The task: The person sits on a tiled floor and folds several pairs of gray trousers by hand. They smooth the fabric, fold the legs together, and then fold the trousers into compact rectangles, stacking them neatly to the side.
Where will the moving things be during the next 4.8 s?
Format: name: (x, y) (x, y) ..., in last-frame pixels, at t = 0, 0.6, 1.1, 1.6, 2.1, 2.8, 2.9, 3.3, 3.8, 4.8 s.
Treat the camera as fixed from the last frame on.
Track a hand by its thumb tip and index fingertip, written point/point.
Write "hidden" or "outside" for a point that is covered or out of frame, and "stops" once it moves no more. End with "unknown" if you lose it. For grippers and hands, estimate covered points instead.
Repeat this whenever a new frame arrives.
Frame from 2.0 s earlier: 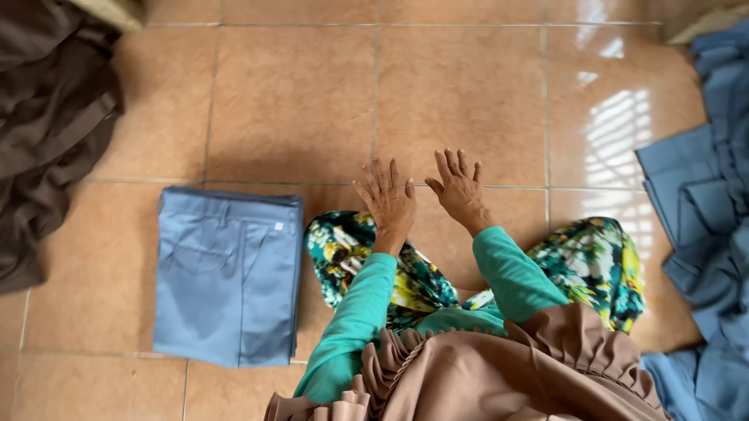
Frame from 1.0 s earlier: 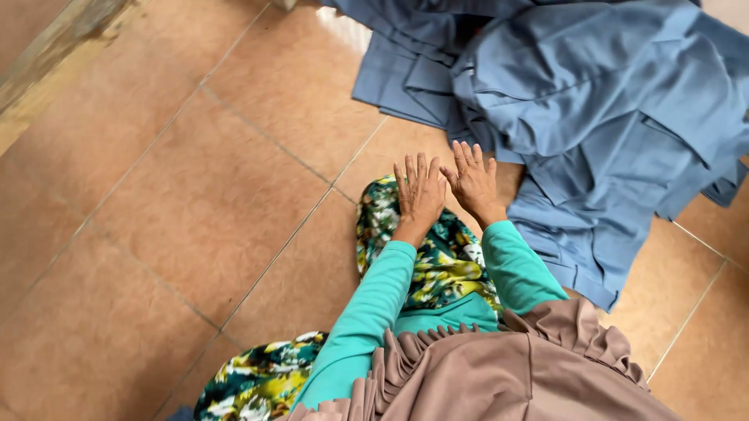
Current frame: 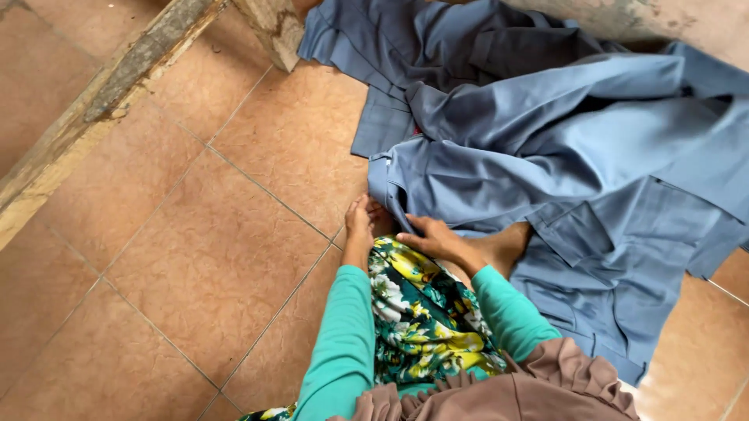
blue-gray trousers: (538, 152) (534, 141) (508, 137) (484, 146) (491, 150) (483, 154) (488, 156) (478, 155) (449, 171) (365, 201)
left hand: (366, 195)/(368, 193) (372, 159)/(376, 163) (338, 145)/(339, 135) (312, 172)/(310, 168) (315, 195)/(323, 172) (326, 182)/(321, 173) (333, 182)/(331, 174) (297, 178)/(297, 168) (256, 197)/(256, 187) (227, 323)/(229, 331)
right hand: (397, 235)/(402, 218) (424, 95)/(445, 93) (364, 100)/(369, 91) (344, 152)/(326, 137) (415, 160)/(409, 150) (361, 163)/(357, 176) (368, 163)/(364, 176) (441, 183)/(439, 183) (416, 225)/(422, 218) (340, 236)/(338, 229)

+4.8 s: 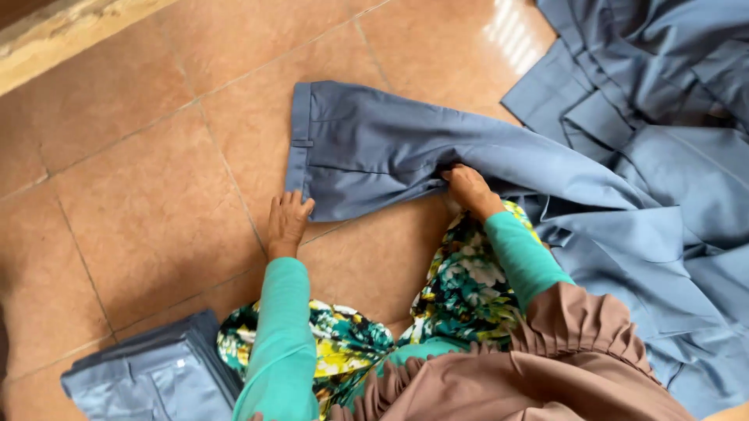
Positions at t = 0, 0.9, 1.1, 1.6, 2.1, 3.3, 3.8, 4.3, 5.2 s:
blue-gray trousers: (474, 152) (328, 197) (324, 197) (288, 216) (282, 216) (285, 206) (288, 210) (291, 206) (275, 222)
left hand: (306, 202)/(306, 210) (293, 226)/(311, 243) (286, 225)/(304, 237) (204, 274)/(225, 276) (205, 274)/(230, 276) (219, 266)/(235, 278) (224, 267)/(236, 277) (225, 267)/(237, 277) (223, 268)/(238, 270)
right hand: (444, 174)/(443, 167) (320, 243)/(315, 238) (339, 245)/(322, 235) (374, 239)/(359, 231) (419, 138)/(419, 141) (449, 130)/(449, 130) (479, 148)/(468, 153) (457, 174)/(468, 172) (476, 101)/(503, 58)

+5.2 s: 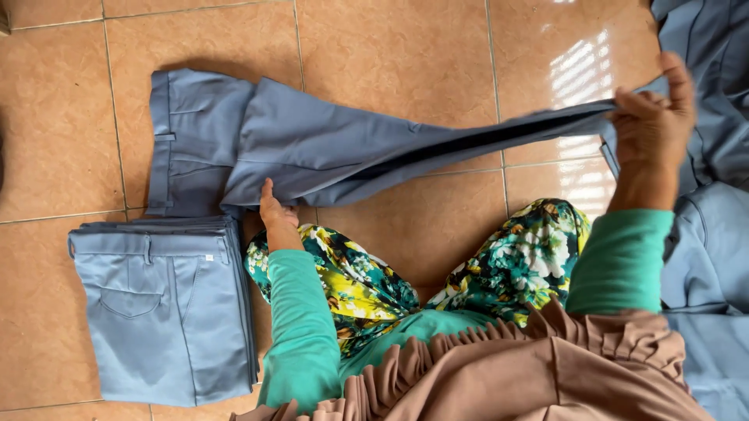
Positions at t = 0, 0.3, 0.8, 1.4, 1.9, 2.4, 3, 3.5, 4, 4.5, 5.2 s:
blue-gray trousers: (351, 146) (359, 138) (352, 64) (330, 132) (407, 140) (369, 138) (359, 138) (414, 145) (389, 159) (391, 162) (392, 168)
left hand: (267, 177)/(276, 186) (265, 161)/(282, 170) (171, 115)/(190, 118) (339, 161)/(335, 143) (467, 179)/(470, 156) (361, 145)/(376, 154) (359, 168)/(347, 144) (412, 204)/(412, 174) (448, 224)/(440, 234) (336, 181)/(324, 168) (328, 201)/(312, 197)
right hand: (616, 90)/(661, 57) (665, 13)/(687, 24) (589, 66)/(609, 51) (529, 147)/(540, 128) (664, 123)/(665, 94) (489, 136)/(492, 112) (489, 159)/(496, 161) (547, 142)/(546, 140) (398, 177)/(399, 161) (428, 208)/(428, 180) (457, 209)/(472, 178)

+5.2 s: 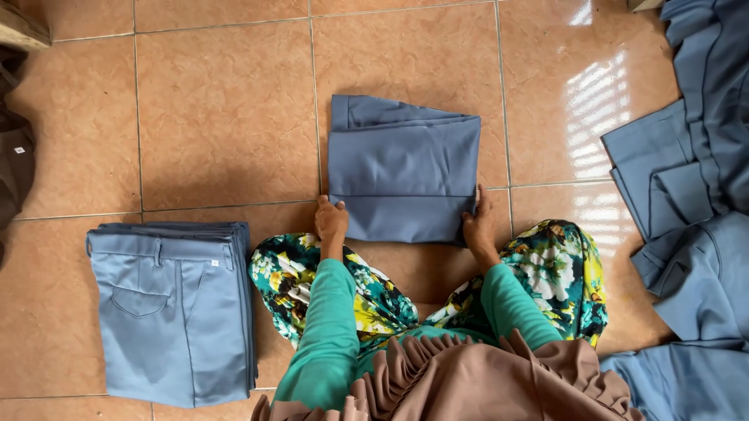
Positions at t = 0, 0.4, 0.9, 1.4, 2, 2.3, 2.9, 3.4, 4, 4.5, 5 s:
blue-gray trousers: (404, 172) (409, 171) (407, 172) (406, 173) (405, 171) (413, 175) (375, 209) (408, 174) (417, 174) (411, 187) (268, 183)
left hand: (340, 201)/(325, 198) (408, 199)/(404, 175) (375, 183)/(371, 160) (375, 182)/(373, 157) (369, 181)/(362, 159) (367, 204)/(330, 189) (344, 232)/(342, 228) (445, 197)/(446, 192) (422, 237)/(407, 239) (397, 245)/(386, 239) (196, 312)/(187, 283)
right hand: (466, 214)/(482, 184) (434, 189)/(437, 168) (404, 171)/(412, 141) (460, 110)/(473, 88) (460, 194)/(471, 170) (423, 251)/(440, 203) (439, 259)/(420, 223) (440, 241)/(442, 233) (447, 217)/(445, 218) (478, 169)/(486, 175) (285, 127)/(292, 99)

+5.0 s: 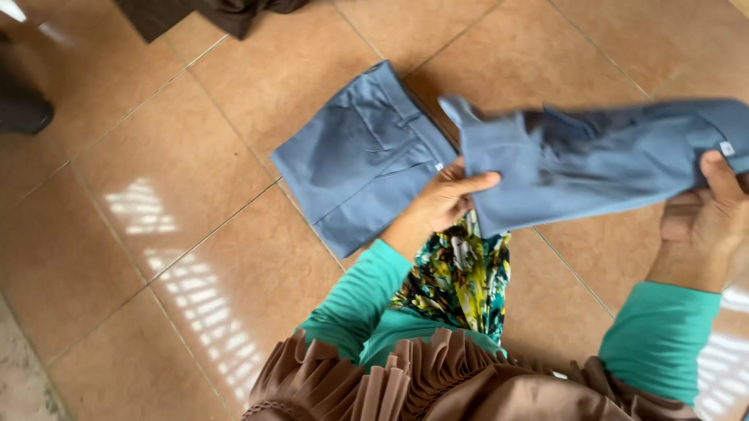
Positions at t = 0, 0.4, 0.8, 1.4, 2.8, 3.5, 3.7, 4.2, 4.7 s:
blue-gray trousers: (591, 161) (349, 159) (351, 160) (448, 186) stops
left hand: (495, 182)/(499, 160) (329, 217)/(309, 197) (331, 225)/(304, 208) (410, 164)/(403, 138) (556, 216)/(561, 190) (658, 354)/(672, 332) outside outside outside
right hand: (702, 153)/(730, 143) (430, 165)/(444, 160) (427, 177)/(445, 165) (422, 170)/(430, 135) (555, 230)/(587, 212) (655, 361)/(695, 368) outside outside outside

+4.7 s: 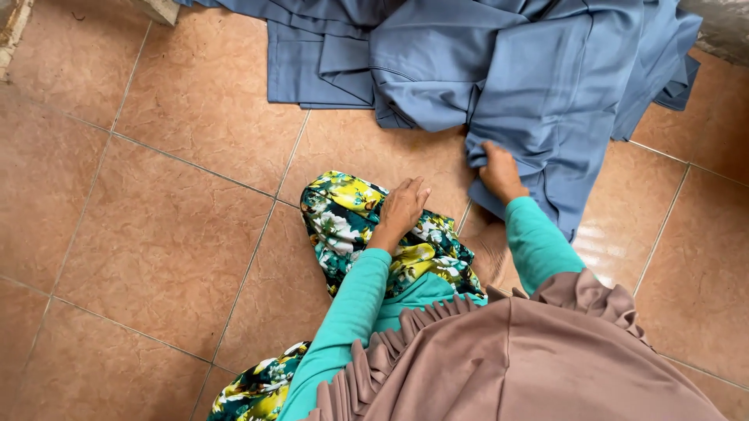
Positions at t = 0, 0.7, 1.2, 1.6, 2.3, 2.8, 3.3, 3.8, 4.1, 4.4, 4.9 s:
blue-gray trousers: (550, 111) (484, 59) (435, 87) (424, 103) (266, 184) (224, 264) (221, 278) (193, 338) (193, 335) (205, 325) (186, 343)
left hand: (431, 191)/(423, 178) (439, 174)/(415, 137) (300, 160)/(300, 168) (264, 179)/(247, 171) (160, 347)/(147, 348) (175, 391)/(198, 385) (200, 360)/(229, 350) (207, 388)/(192, 411) (223, 342)/(244, 348) (239, 337)/(262, 331) (255, 313)/(241, 309)
right hand: (488, 165)/(479, 146) (401, 52)/(405, 30) (347, 200)/(320, 162) (334, 183)/(312, 158) (274, 205)/(270, 202) (230, 317)/(236, 314) (272, 280)/(262, 282) (278, 276)/(267, 274) (279, 250)/(265, 224) (292, 198)/(306, 180) (256, 194)/(277, 185)

